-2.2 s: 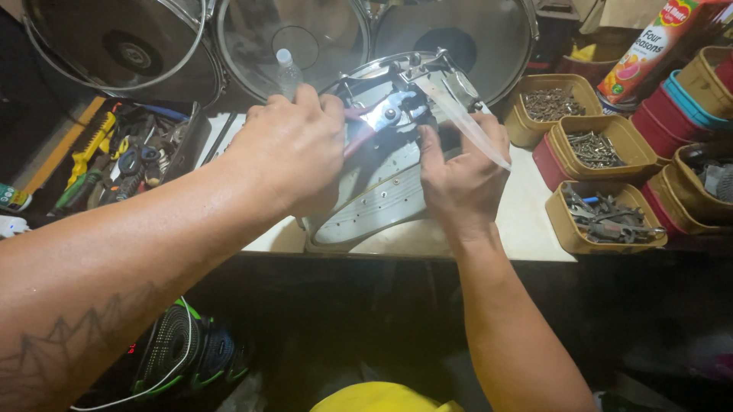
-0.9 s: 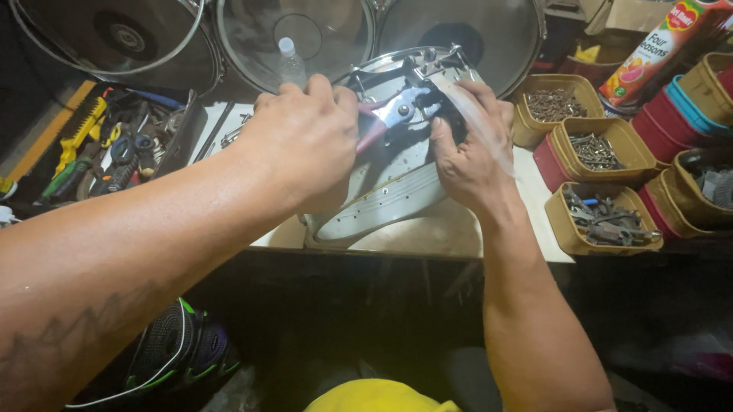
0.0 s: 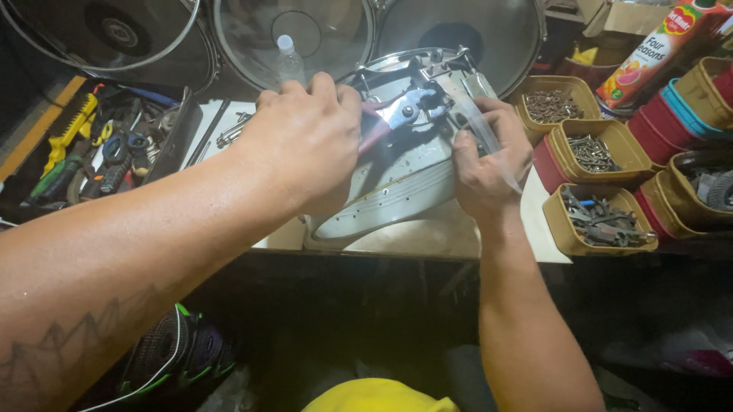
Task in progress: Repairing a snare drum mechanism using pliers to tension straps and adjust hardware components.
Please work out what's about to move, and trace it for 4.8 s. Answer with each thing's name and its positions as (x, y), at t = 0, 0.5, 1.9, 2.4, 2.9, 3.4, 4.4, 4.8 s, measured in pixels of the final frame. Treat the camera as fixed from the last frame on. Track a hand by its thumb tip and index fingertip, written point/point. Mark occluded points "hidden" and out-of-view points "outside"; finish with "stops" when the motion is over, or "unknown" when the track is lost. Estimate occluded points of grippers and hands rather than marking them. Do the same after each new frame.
silver snare drum with plastic strap: (389, 158) (388, 159) (388, 146) (403, 160) (414, 166) (415, 164) (405, 163) (404, 163)
maroon-handled slip-joint pliers: (389, 117) (389, 114) (310, 90) (324, 106) (478, 26) (483, 22) outside (378, 12)
left hand: (349, 122)/(332, 102) (352, 120)/(332, 93) (304, 155)/(295, 130) (319, 148)/(318, 125) (445, 83)/(440, 47) (435, 86)/(452, 47) (429, 1)/outside (367, 83)/(356, 90)
right hand: (467, 133)/(467, 138) (457, 136)/(454, 127) (480, 112)/(481, 104) (498, 89)/(489, 85) (493, 93)/(486, 85) stops

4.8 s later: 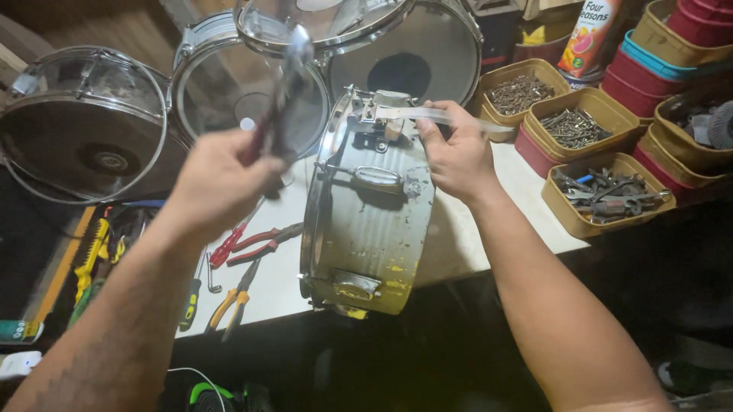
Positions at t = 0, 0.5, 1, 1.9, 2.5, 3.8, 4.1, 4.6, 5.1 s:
silver snare drum with plastic strap: (369, 208) (370, 208) (369, 211) (369, 209) (367, 207) (367, 211) (356, 206) (352, 204) (351, 203)
maroon-handled slip-joint pliers: (283, 101) (274, 109) (350, 48) (344, 85) (384, 31) (406, 68) (403, 65) (413, 66) (419, 73)
small dark screwdriver: hidden (421, 127) (413, 124) (418, 128) (415, 127) (417, 130) (405, 129) stops
left hand: (294, 162)/(289, 169) (305, 177)/(317, 182) (359, 80)/(358, 98) (280, 73)/(311, 82) (320, 59)/(337, 75) (393, 104)/(366, 107) (384, 102)/(364, 100) (381, 106)/(383, 91) (387, 109)/(386, 100)
right hand: (424, 118)/(421, 113) (430, 133)/(424, 119) (417, 131)/(419, 118) (415, 131)/(413, 118) (413, 130)/(411, 123) (412, 131)/(414, 118) (405, 136)/(411, 120) stops

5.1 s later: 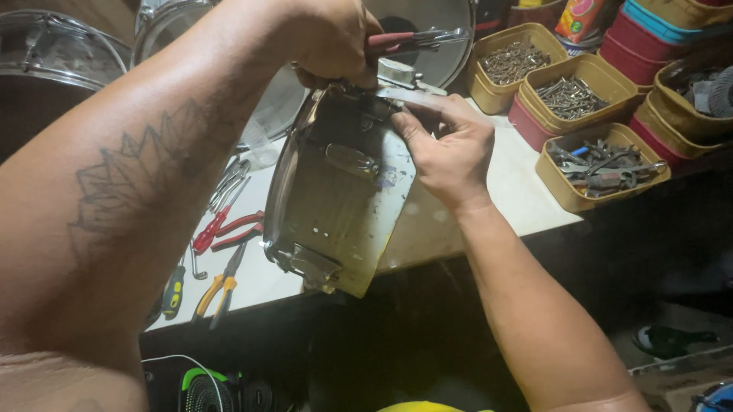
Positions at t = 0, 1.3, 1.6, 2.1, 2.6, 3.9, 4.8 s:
small dark screwdriver: (403, 108) hidden (423, 118) (427, 121) (425, 116) (417, 114) (414, 110)
right hand: (395, 112)/(404, 98) (403, 111)/(406, 107) (400, 123)/(406, 102) (399, 122)/(412, 104) (402, 115)/(411, 99) (398, 121)/(420, 91) (408, 105)/(408, 96)

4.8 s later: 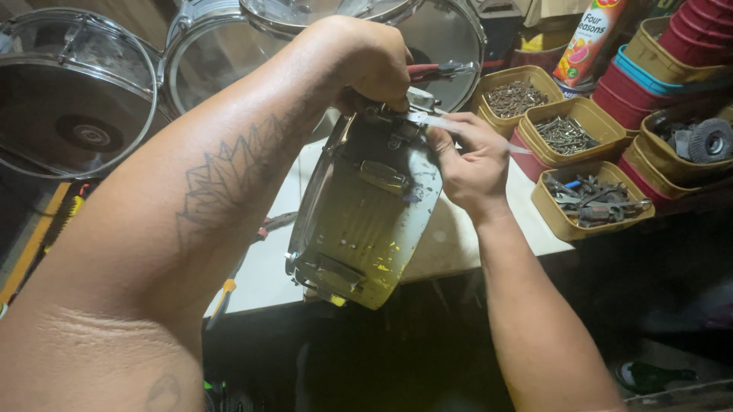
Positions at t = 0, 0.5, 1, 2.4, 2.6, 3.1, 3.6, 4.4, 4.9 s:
silver snare drum with plastic strap: (366, 206) (369, 204) (370, 206) (368, 205) (370, 204) (379, 200) (381, 198) (389, 196) (383, 209)
maroon-handled slip-joint pliers: (433, 71) (434, 72) (444, 70) (374, 21) (316, 62) (329, 100) (328, 99) (324, 118) (321, 138)
left hand: (406, 105)/(395, 99) (403, 109)/(392, 102) (409, 104)/(393, 103) (382, 65)/(358, 83) (331, 112)/(326, 129) (362, 153)/(335, 167) (359, 153)/(330, 178) (360, 158)/(340, 170) (359, 158)/(335, 174)
right hand: (429, 129)/(428, 121) (418, 142)/(436, 114) (434, 128)/(431, 121) (432, 127)/(430, 120) (424, 122)/(421, 120) (427, 124)/(431, 126) (425, 128)/(436, 117) (435, 119)/(436, 112) unknown

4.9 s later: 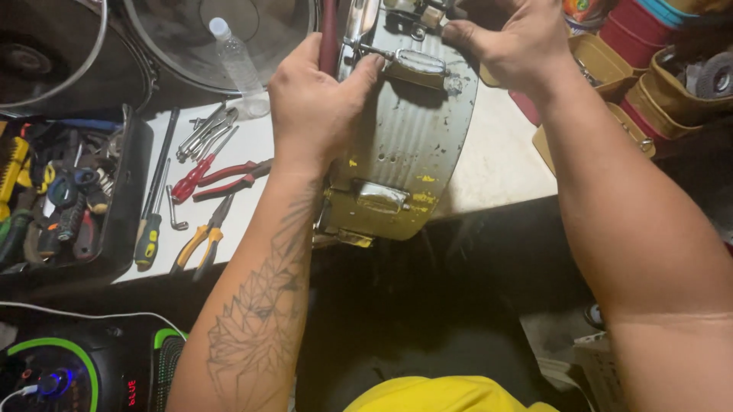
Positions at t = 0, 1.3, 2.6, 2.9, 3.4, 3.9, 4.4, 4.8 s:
maroon-handled slip-joint pliers: (330, 29) (327, 26) outside (334, 24) (330, 10) outside outside (245, 198)
left hand: (375, 58)/(345, 79) (374, 60)/(350, 70) (384, 63)/(357, 71) (374, 61)/(358, 71) (376, 61)/(357, 73) (365, 68)/(359, 60) (351, 60)/(357, 67) (250, 227)/(251, 220)

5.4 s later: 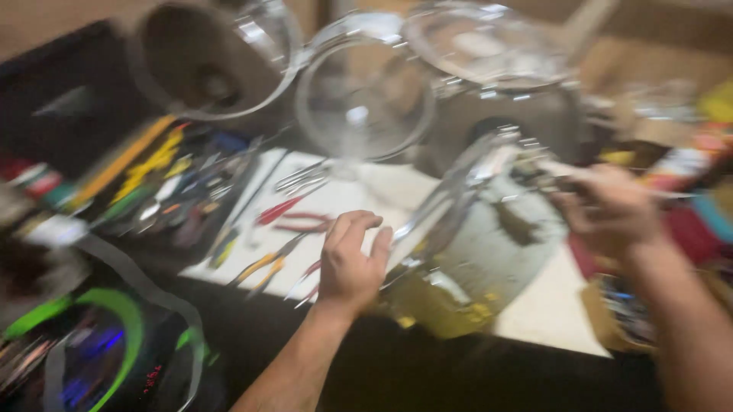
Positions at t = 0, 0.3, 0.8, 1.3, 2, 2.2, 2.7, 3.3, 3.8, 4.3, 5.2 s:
small dark screwdriver: hidden hidden (572, 201) (569, 196) (564, 194) (562, 190) (561, 192) (574, 201) (565, 190) (575, 201) (567, 194)
left hand: (389, 234)/(382, 223) (495, 231)/(473, 195) (458, 201)/(455, 187) (456, 202)/(452, 191) (454, 202)/(450, 186) (454, 204)/(451, 186) (452, 204)/(451, 185) (454, 204)/(452, 187) (456, 204)/(453, 192) stops
right hand: (557, 196)/(554, 181) (561, 192)/(566, 195) (556, 205)/(574, 206) (559, 205)/(575, 202) (559, 199)/(575, 203) (566, 198)/(576, 221) (563, 198)/(564, 204) (560, 208)/(580, 201) (568, 196)/(573, 218) (557, 199)/(576, 200) (562, 196)/(569, 198)

